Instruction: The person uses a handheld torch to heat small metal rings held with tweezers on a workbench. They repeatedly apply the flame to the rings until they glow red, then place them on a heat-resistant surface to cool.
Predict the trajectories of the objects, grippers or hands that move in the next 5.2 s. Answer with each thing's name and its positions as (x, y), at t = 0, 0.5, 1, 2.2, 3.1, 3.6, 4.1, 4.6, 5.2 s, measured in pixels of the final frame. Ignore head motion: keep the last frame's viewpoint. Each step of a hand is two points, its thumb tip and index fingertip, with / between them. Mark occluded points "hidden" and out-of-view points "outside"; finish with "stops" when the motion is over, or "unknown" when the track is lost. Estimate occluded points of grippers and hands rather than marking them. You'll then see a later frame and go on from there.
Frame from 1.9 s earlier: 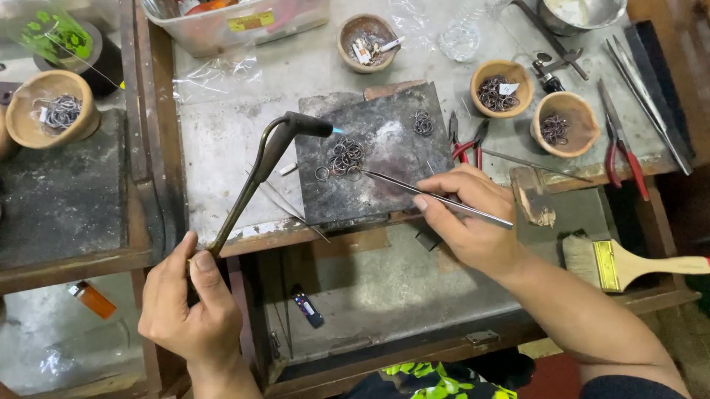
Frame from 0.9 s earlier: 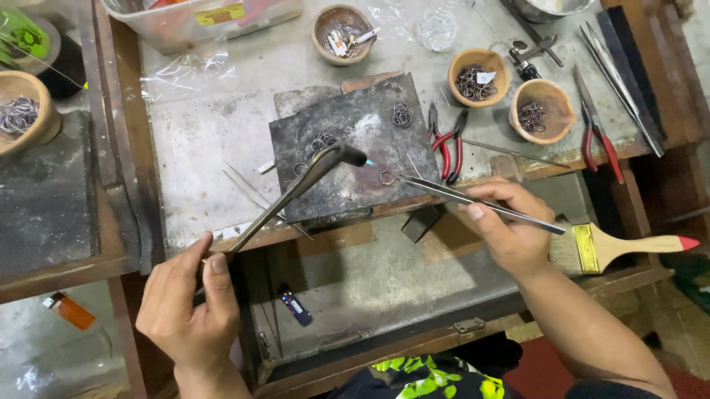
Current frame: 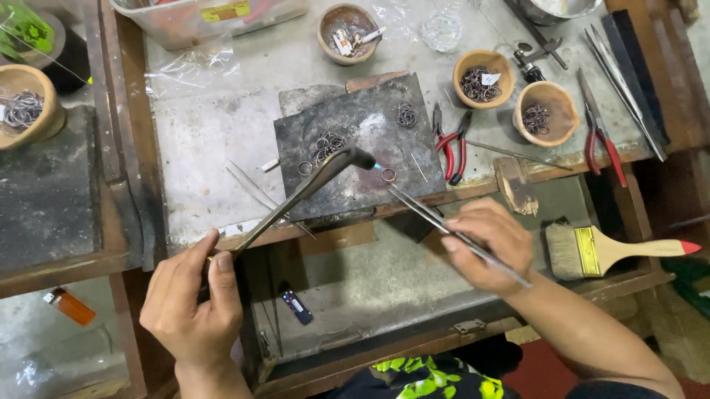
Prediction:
long steel tweezers: (459, 235) (468, 213) (463, 224) (450, 231) stops
right hand: (448, 242)/(449, 229) (457, 214)/(454, 203) (456, 227)/(452, 218) (441, 236)/(440, 226) stops

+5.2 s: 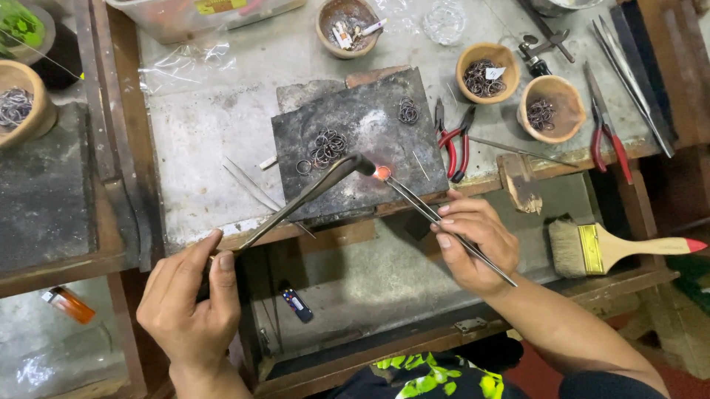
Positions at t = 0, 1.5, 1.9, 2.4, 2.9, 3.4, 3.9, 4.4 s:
handheld gas torch: (286, 209) (269, 204) (280, 208) (280, 206) (305, 206) (285, 207) (287, 213) (256, 196)
long steel tweezers: (451, 232) (452, 232) (452, 231) (451, 231) (453, 231) (468, 238) (492, 223) (488, 215)
left hand: (223, 250)/(220, 237) (202, 254)/(199, 238) (217, 251)/(215, 238) (218, 249)/(214, 236) (246, 246)/(239, 232) (226, 246)/(221, 238) (224, 252)/(219, 243) (191, 256)/(187, 238)
right hand: (442, 236)/(442, 226) (442, 235)/(440, 226) (442, 234)/(440, 227) (442, 235)/(440, 227) (444, 237)/(442, 226) (459, 237)/(463, 231) (484, 221)/(488, 215) (476, 208)/(480, 205)

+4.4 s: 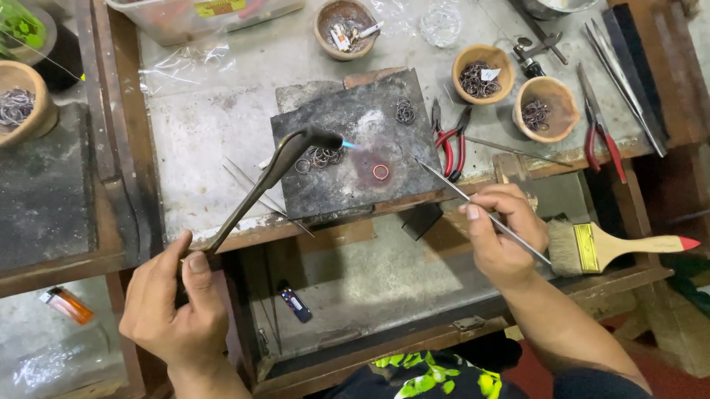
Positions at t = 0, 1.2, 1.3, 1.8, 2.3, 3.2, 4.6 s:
handheld gas torch: (254, 194) (280, 210) (281, 207) (287, 211) (284, 211) (290, 211) (229, 185)
long steel tweezers: (484, 212) (475, 204) (475, 202) (473, 198) (472, 197) (473, 197) (473, 183)
short thin solder wire: (420, 165) (399, 197) (399, 195) (397, 190) (396, 189) (397, 188) (411, 164)
left hand: (190, 253)/(186, 236) (214, 252)/(212, 238) (215, 253)/(212, 235) (221, 251)/(220, 238) (219, 253)/(215, 236) (227, 250)/(221, 236) (176, 252)/(171, 235)
right hand: (472, 205)/(475, 202) (472, 204)/(468, 199) (472, 203)/(467, 197) (472, 197)/(464, 191) (472, 195)/(465, 189) (471, 194)/(464, 188) (460, 179)/(456, 175)

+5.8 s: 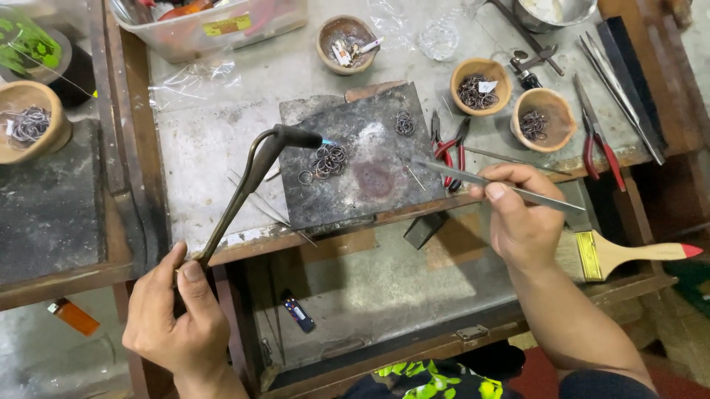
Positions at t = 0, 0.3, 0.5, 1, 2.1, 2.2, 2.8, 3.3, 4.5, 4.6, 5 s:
handheld gas torch: (236, 199) (236, 200) (232, 200) (221, 197) (286, 220) (285, 219) (281, 212) (278, 217) stops
long steel tweezers: (496, 185) (488, 167) (495, 175) (431, 180) (475, 195) (470, 193) (466, 222) (458, 230) (452, 231) stops
left hand: (185, 263)/(180, 247) (184, 263)/(179, 247) (181, 265)/(176, 248) (172, 267)/(167, 250) (225, 258)/(221, 247) (227, 258)/(222, 246) (224, 254)/(219, 246) (218, 260)/(214, 249) (218, 262)/(215, 251) (215, 264)/(211, 249) (221, 261)/(217, 249)
right hand: (490, 187)/(487, 174) (478, 165)/(480, 152) (489, 172)/(488, 162) (415, 182)/(413, 165) (453, 199)/(445, 195) (448, 199)/(439, 192) (460, 226)/(455, 215) (449, 234)/(454, 226) (442, 233)/(448, 227) stops

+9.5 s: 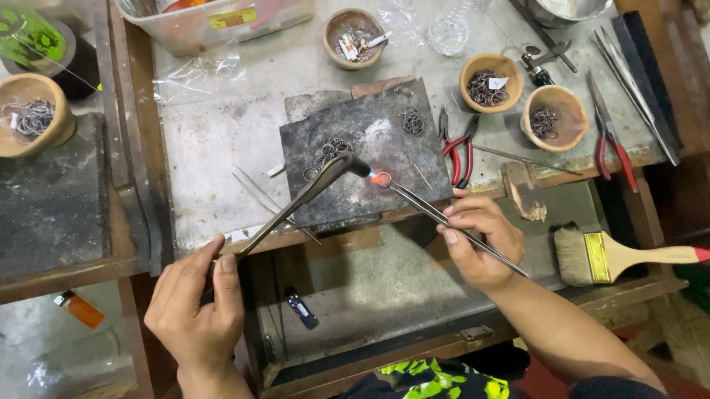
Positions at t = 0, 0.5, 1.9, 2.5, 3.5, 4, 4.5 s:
handheld gas torch: (285, 212) (272, 208) (292, 223) (289, 208) (251, 194) (267, 207) (247, 202)
long steel tweezers: (458, 229) (460, 230) (459, 231) (462, 228) (473, 199) (473, 200) (498, 216)
left hand: (225, 253)/(221, 241) (213, 254)/(211, 242) (228, 260)/(226, 247) (230, 251)/(225, 239) (193, 256)/(191, 242) (207, 257)/(203, 244) (191, 258)/(190, 245)
right hand: (449, 231)/(452, 223) (450, 232)/(455, 224) (450, 232)/(452, 226) (455, 231)/(460, 223) (455, 200)/(458, 194) (451, 199)/(454, 190) (485, 213)/(489, 204)

